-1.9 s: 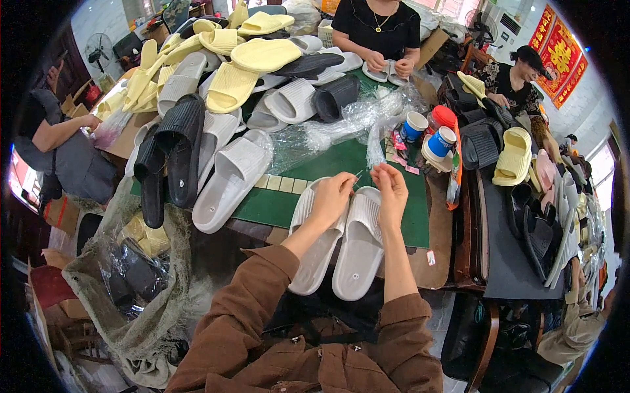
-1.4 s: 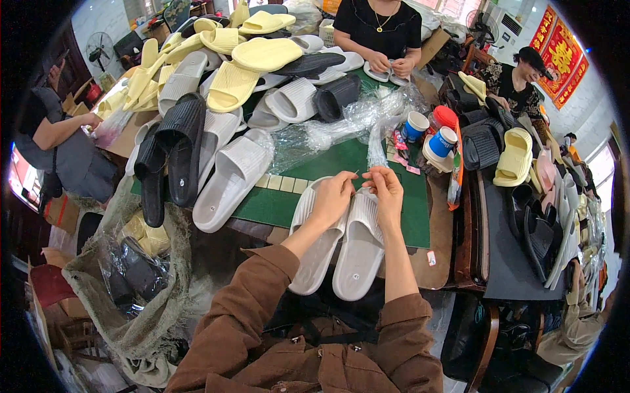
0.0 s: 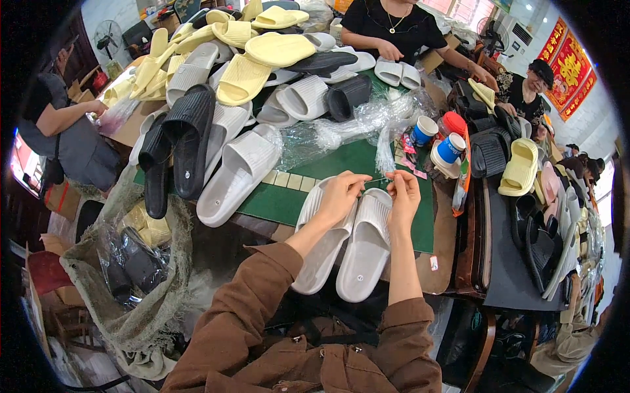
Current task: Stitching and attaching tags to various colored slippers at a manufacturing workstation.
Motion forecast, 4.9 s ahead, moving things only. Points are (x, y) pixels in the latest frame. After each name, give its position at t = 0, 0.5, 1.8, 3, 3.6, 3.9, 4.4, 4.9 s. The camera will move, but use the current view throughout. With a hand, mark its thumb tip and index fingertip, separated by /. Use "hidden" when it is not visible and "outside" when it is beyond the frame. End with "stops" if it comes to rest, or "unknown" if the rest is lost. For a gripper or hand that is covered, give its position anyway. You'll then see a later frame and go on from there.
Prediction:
thin clear plastic tag fastener: (377, 180) (367, 177) (373, 177) (364, 183) (375, 180) (369, 180) (360, 181) (365, 189)
left hand: (361, 183)/(368, 178) (364, 188)/(363, 176) (362, 182)/(361, 181) (363, 185)/(361, 185) (365, 186)/(364, 183) (384, 182)/(389, 169) (448, 352)/(497, 356) (382, 254)/(475, 294)
right hand: (398, 175)/(397, 172) (370, 180)/(368, 179) (387, 175)/(385, 173) (370, 180)/(368, 180) (388, 176)/(385, 177) (381, 178)/(378, 178) (384, 171)/(381, 174) (388, 174)/(384, 176)

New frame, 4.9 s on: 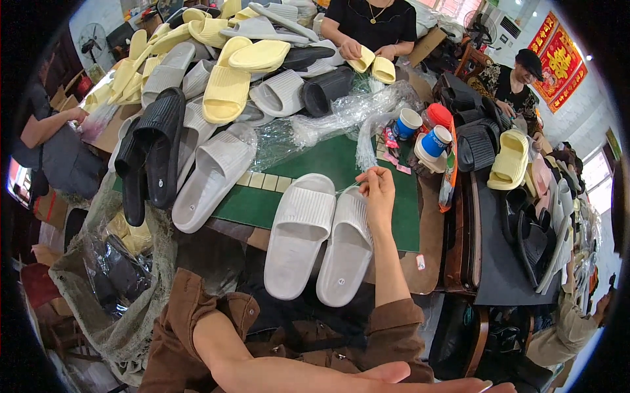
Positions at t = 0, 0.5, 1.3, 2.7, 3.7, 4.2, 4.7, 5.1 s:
thin clear plastic tag fastener: (348, 187) (349, 186) (349, 182) (348, 178) (353, 180) (348, 168) (339, 178) (348, 178)
left hand: (355, 263)/(463, 304) (178, 297)/(517, 392) (258, 359)/(528, 386) (329, 180)/(333, 169) (342, 188)/(341, 188) (335, 177)/(336, 179) (334, 182)/(332, 182) (335, 186)/(334, 187)
right hand: (371, 170)/(367, 172) (373, 171)/(369, 173) (373, 171)/(369, 173) (369, 170)/(365, 171) (371, 171)/(367, 171) (373, 172)/(371, 166) (343, 183)/(346, 184) (359, 176)/(361, 177)

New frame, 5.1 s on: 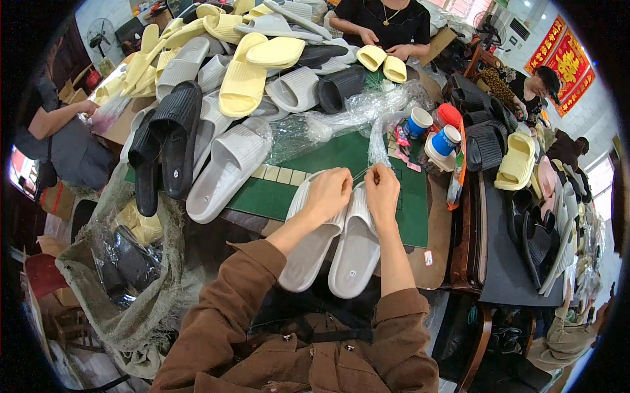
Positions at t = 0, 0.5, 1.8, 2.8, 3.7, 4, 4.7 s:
right hand: (371, 172)/(373, 173) (358, 175)/(360, 175) (359, 174)/(360, 172) (362, 174)/(359, 171) (363, 175)/(362, 162) (359, 176)/(360, 171) (362, 175)/(363, 173)

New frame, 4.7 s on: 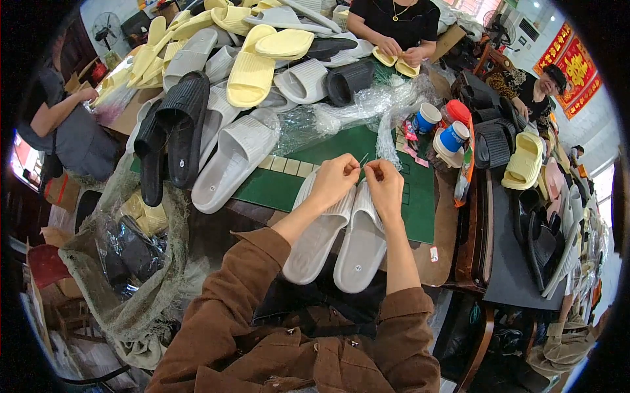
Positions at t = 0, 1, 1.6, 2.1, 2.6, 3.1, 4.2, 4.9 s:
right hand: (369, 168)/(370, 167) (369, 170)/(372, 168) (379, 165)/(381, 164) (373, 167)/(375, 166) (369, 170)/(372, 167) (368, 171)/(371, 169) (386, 161)/(385, 163) (380, 165)/(383, 168)

